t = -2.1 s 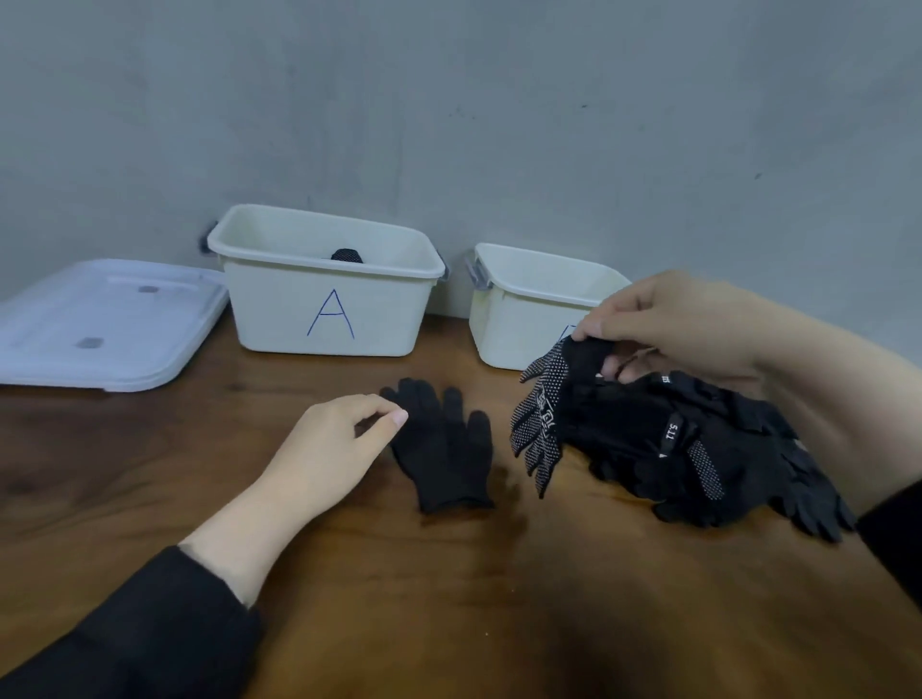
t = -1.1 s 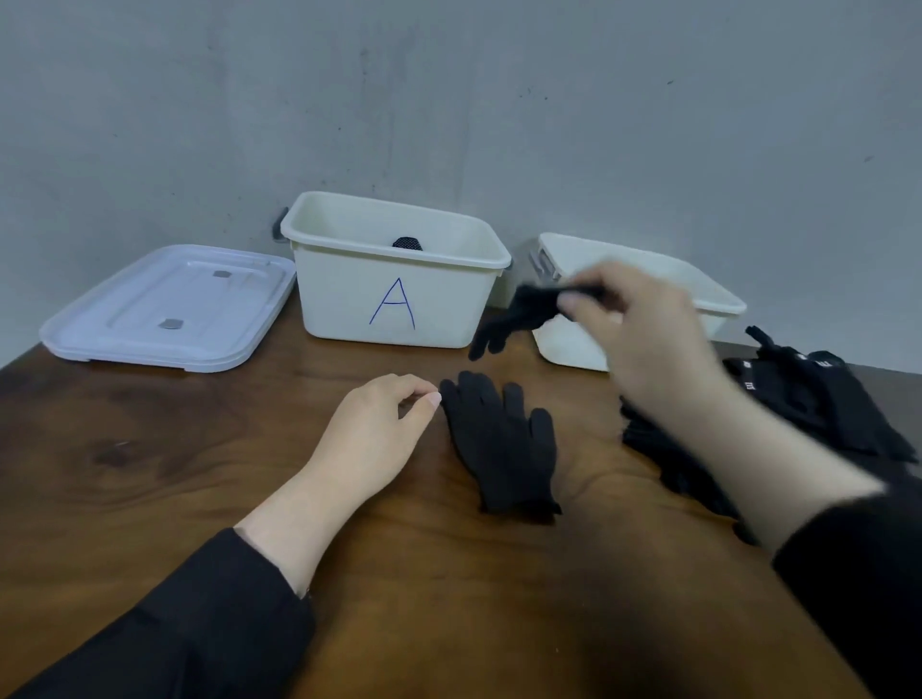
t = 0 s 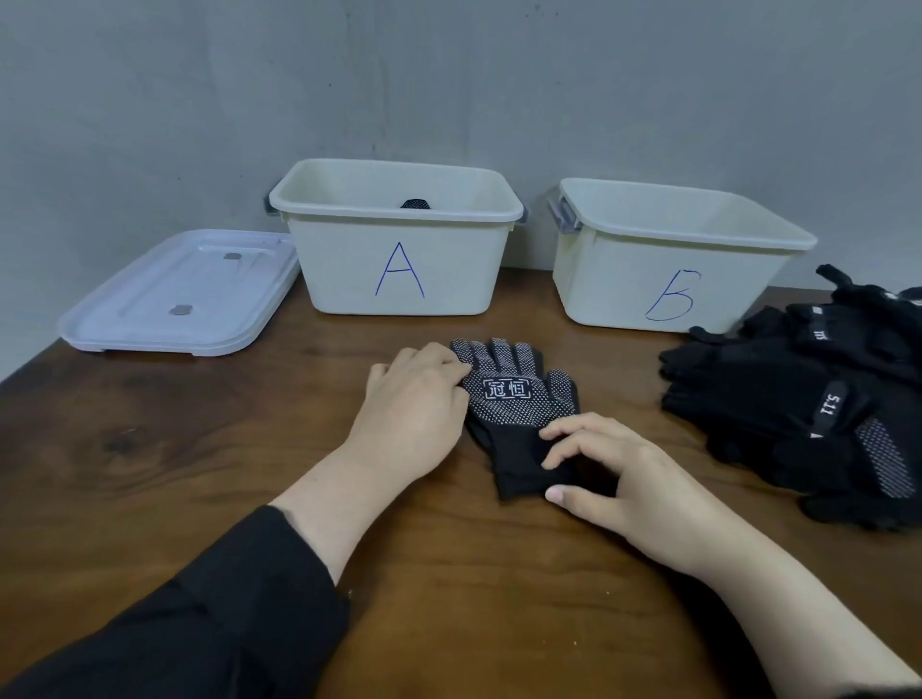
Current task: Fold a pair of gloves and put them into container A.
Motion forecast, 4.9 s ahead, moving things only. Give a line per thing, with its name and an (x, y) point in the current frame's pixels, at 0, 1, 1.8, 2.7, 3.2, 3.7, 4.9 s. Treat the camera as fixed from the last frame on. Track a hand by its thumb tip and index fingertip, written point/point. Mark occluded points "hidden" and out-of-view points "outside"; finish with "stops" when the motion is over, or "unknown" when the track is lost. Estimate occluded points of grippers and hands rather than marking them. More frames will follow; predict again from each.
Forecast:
black knit glove with dotted palm: (480, 429) hidden (539, 432) (499, 455) (473, 386) (519, 363) (511, 344)
black knit glove with dotted palm: (514, 411) (533, 415) (524, 397) (500, 409) (484, 377) (512, 369) (511, 357)
left hand: (454, 380)/(469, 364) (536, 507)/(530, 466) (515, 429)/(508, 441) (509, 447)/(515, 414) (491, 399)/(501, 398) (495, 371)/(490, 342) (495, 368)/(497, 341)
right hand: (549, 496)/(547, 477) (566, 503)/(551, 470) (549, 445)/(542, 426) (548, 461)/(531, 405) (540, 421)/(523, 408) (531, 388)/(521, 379) (543, 372)/(528, 368)

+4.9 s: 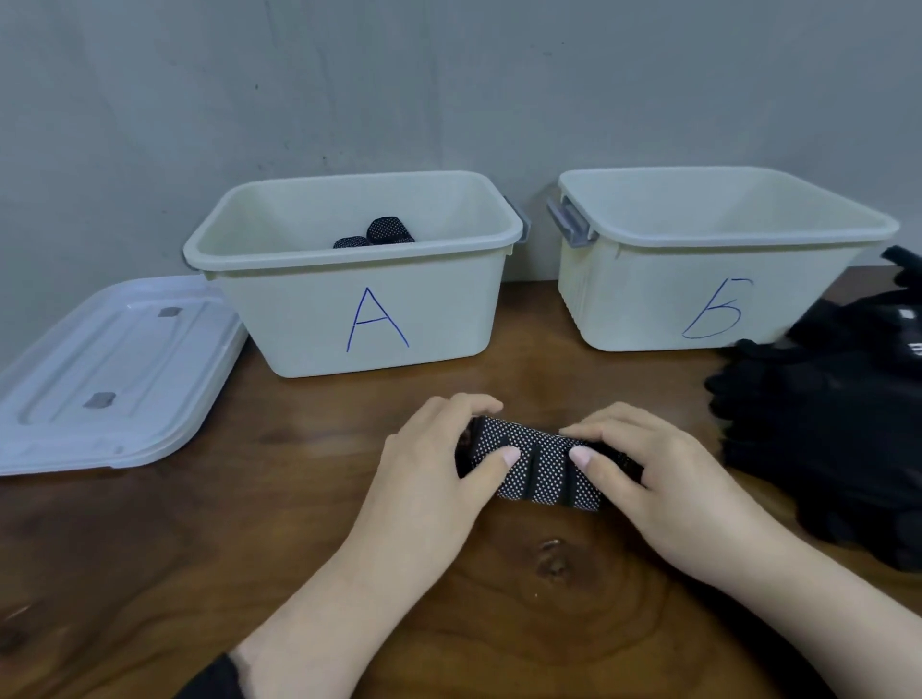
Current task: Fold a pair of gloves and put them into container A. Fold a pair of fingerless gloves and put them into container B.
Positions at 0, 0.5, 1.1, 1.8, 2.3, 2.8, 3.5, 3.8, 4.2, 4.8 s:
black knit glove with dotted palm: (542, 468) (532, 477) (549, 497) (463, 208) (308, 227) (290, 240) stops
black knit glove with dotted palm: (539, 464) (531, 473) (538, 493) (451, 193) (306, 217) (294, 233) stops
black fingerless glove: (821, 411) (821, 411) (821, 411) (821, 411) (821, 411) (821, 411) (821, 411) (821, 411) (837, 420) (765, 443)
left hand: (511, 450)/(508, 410) (515, 462)/(514, 426) (470, 439)/(469, 394) (225, 306)/(199, 252) (220, 282)/(222, 235) (204, 287)/(197, 242) (666, 411)/(675, 386) (698, 445)/(705, 413) (712, 446)/(718, 415) (713, 386)/(678, 338)
right hand: (576, 452)/(552, 440) (538, 461)/(522, 434) (530, 498)/(502, 466) (430, 207)/(444, 209) (298, 219)/(303, 217) (311, 134)/(328, 163) (719, 395)/(697, 380) (815, 416)/(797, 388) (909, 414)/(901, 385) (804, 365)/(784, 352)

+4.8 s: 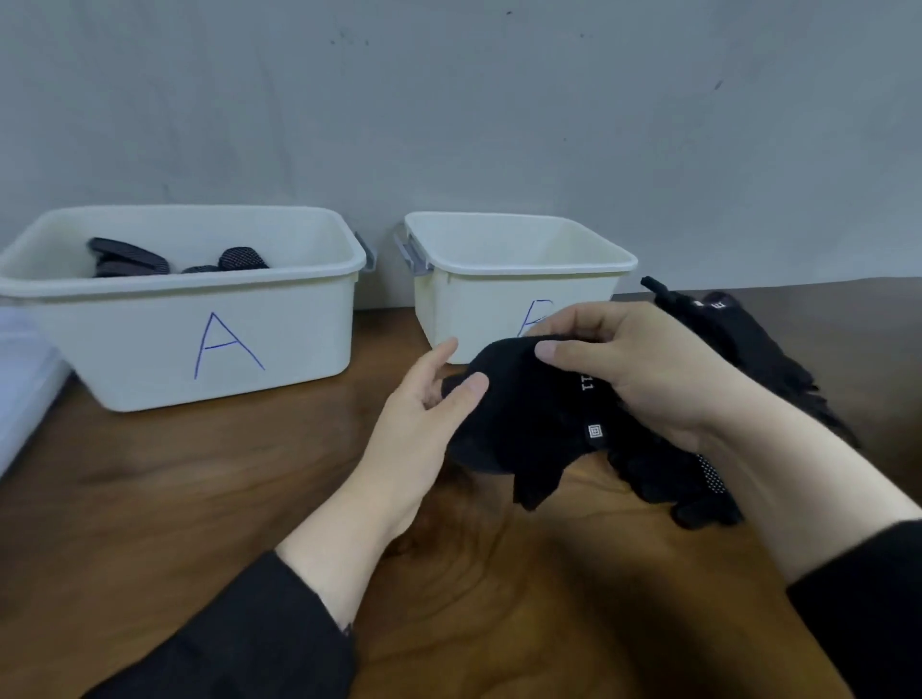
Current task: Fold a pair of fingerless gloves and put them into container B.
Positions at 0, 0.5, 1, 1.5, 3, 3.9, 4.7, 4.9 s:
black fingerless glove: (530, 411) (397, 415) (394, 434) (428, 433) (442, 448) (442, 448) (423, 443) (350, 448)
black fingerless glove: hidden (605, 399) (605, 399) (605, 399) (663, 317) (415, 348) (382, 407) (311, 412)
left hand: (487, 370)/(472, 339) (291, 375)/(301, 340) (401, 459)/(411, 430) (444, 466)/(428, 425) (463, 408)/(466, 382) (379, 338)/(392, 319) (443, 463)/(436, 410) (361, 470)/(363, 431)
right hand: (542, 349)/(530, 341) (415, 466)/(398, 429) (425, 459)/(411, 453) (457, 434)/(443, 440) (697, 265)/(684, 287) (585, 313)/(564, 336) (459, 462)/(446, 435) (385, 481)/(365, 442)

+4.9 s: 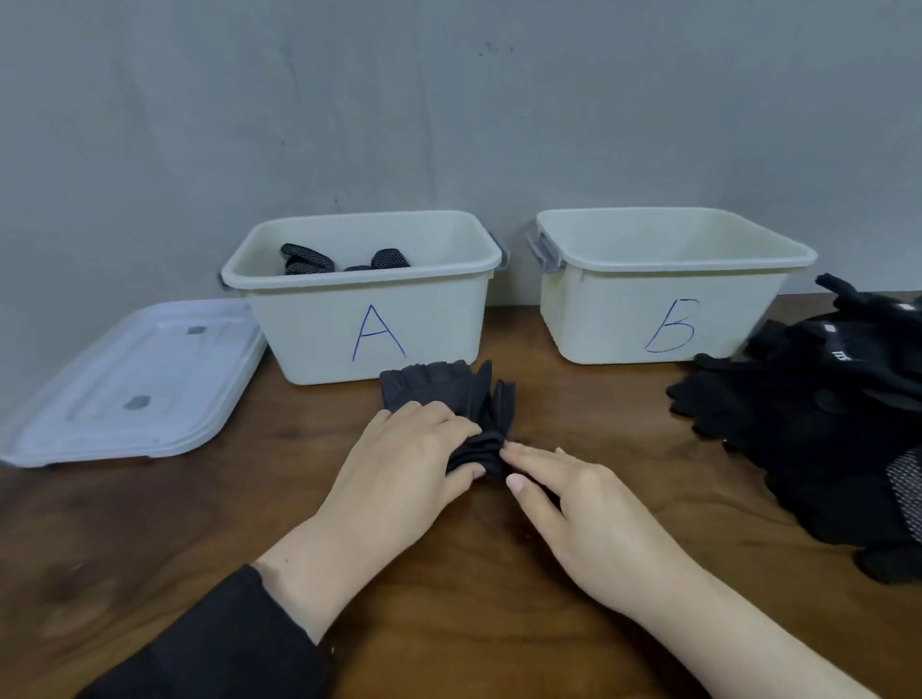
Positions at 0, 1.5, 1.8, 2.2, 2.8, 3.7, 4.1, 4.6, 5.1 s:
black fingerless glove: (475, 437) (362, 444) stops
black fingerless glove: (439, 401) (349, 422) (349, 422) (349, 422) (349, 422) (329, 408) (343, 395) (552, 360) (613, 383)
black fingerless glove: (893, 317) (893, 317) outside outside (637, 405) (490, 426) (491, 426) (483, 448) (483, 448)
left hand: (487, 459)/(489, 423) (689, 451)/(687, 431) (693, 454)/(690, 428) (675, 412)/(669, 388) (584, 381)/(606, 387) (397, 450)/(372, 422) (329, 387)/(332, 374) (544, 327)/(553, 344) (449, 466)/(477, 447)
right hand: (511, 472)/(491, 433) (906, 335)/(901, 316) outside outside (643, 300)/(637, 328) (478, 505)/(461, 445) (467, 505)/(461, 426) (577, 380)/(536, 354) (647, 373)/(633, 353)

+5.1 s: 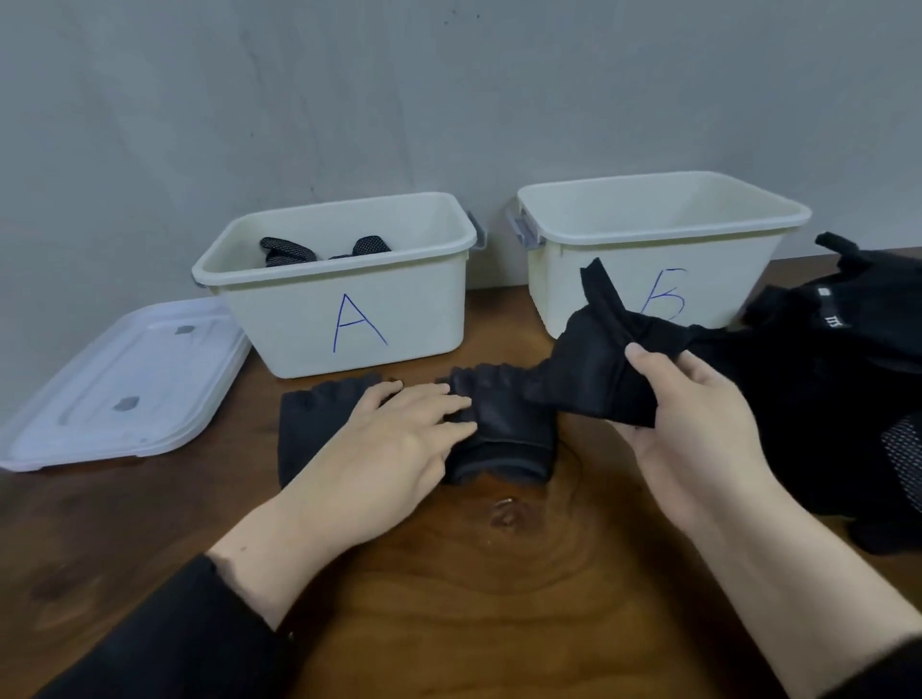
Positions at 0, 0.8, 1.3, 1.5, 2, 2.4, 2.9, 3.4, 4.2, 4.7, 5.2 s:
black fingerless glove: (612, 360) (486, 399) (492, 412) (499, 414) (498, 407) (524, 430) (543, 355) (720, 67) (589, 232) (589, 232) hidden
black fingerless glove: (500, 422) (500, 422) (500, 422) (500, 422) (493, 447) (499, 463) (541, 381) (728, 95) (586, 234) (586, 234) hidden
black fingerless glove: (857, 320) (857, 320) (857, 320) (857, 320) (857, 320) (857, 320) (857, 320) (857, 320) (857, 320) (857, 320) (836, 314)
left hand: (441, 453)/(471, 433) (385, 394)/(390, 410) (465, 448)/(477, 422) (485, 456)/(496, 420) (463, 409)/(471, 399) (511, 372)/(516, 373) (491, 314)/(498, 322) (516, 304)/(517, 279) (530, 289)/(530, 256) (553, 294)/(560, 314) (675, 394)/(675, 380)
right hand: (637, 348)/(623, 328) (449, 467)/(461, 406) (525, 402)/(543, 407) (526, 391)/(558, 450) (532, 393)/(529, 403) (552, 382)/(537, 387) (591, 360)/(590, 332) (763, 27)/(770, 5) (613, 202)/(635, 217) (751, 135)/(746, 161) (813, 344)/(824, 307)

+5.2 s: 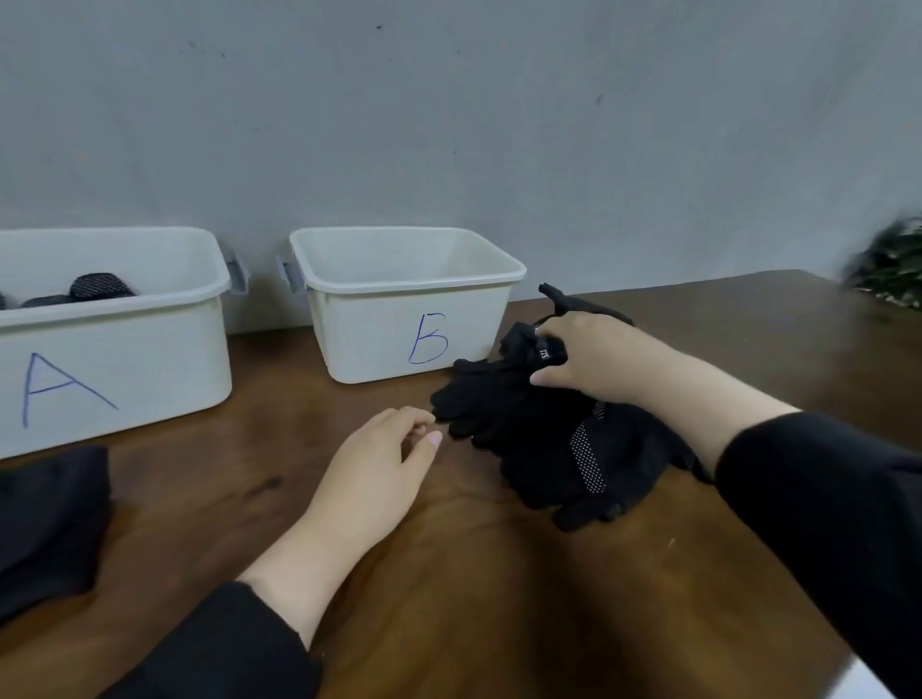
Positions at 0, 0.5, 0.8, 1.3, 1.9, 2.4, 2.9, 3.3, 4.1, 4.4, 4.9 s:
black fingerless glove: (50, 526) (50, 526) (50, 526) (50, 526) (44, 518) (16, 482) (145, 494) (3, 511) (74, 516) stops
black fingerless glove: (547, 349) (575, 288) (477, 352) (255, 430) (224, 487) (193, 510) (204, 503) (75, 519) stops
left hand: (432, 429)/(435, 415) (390, 433)/(402, 423) (349, 385)/(392, 380) (195, 407)/(205, 384) (55, 603)/(53, 550) outside (222, 559)/(206, 465) (37, 587)/(54, 544) (312, 447)/(331, 415) (456, 463)/(462, 436) (453, 466)/(463, 441)
right hand: (529, 375)/(537, 344) (605, 242)/(604, 268) (519, 281)/(512, 291) (318, 421)/(318, 369) (265, 560)/(259, 517) (211, 604)/(209, 526) (259, 522)/(247, 507) (87, 613)/(69, 552) (372, 430)/(356, 425) (570, 412)/(548, 391) (617, 405)/(613, 399)

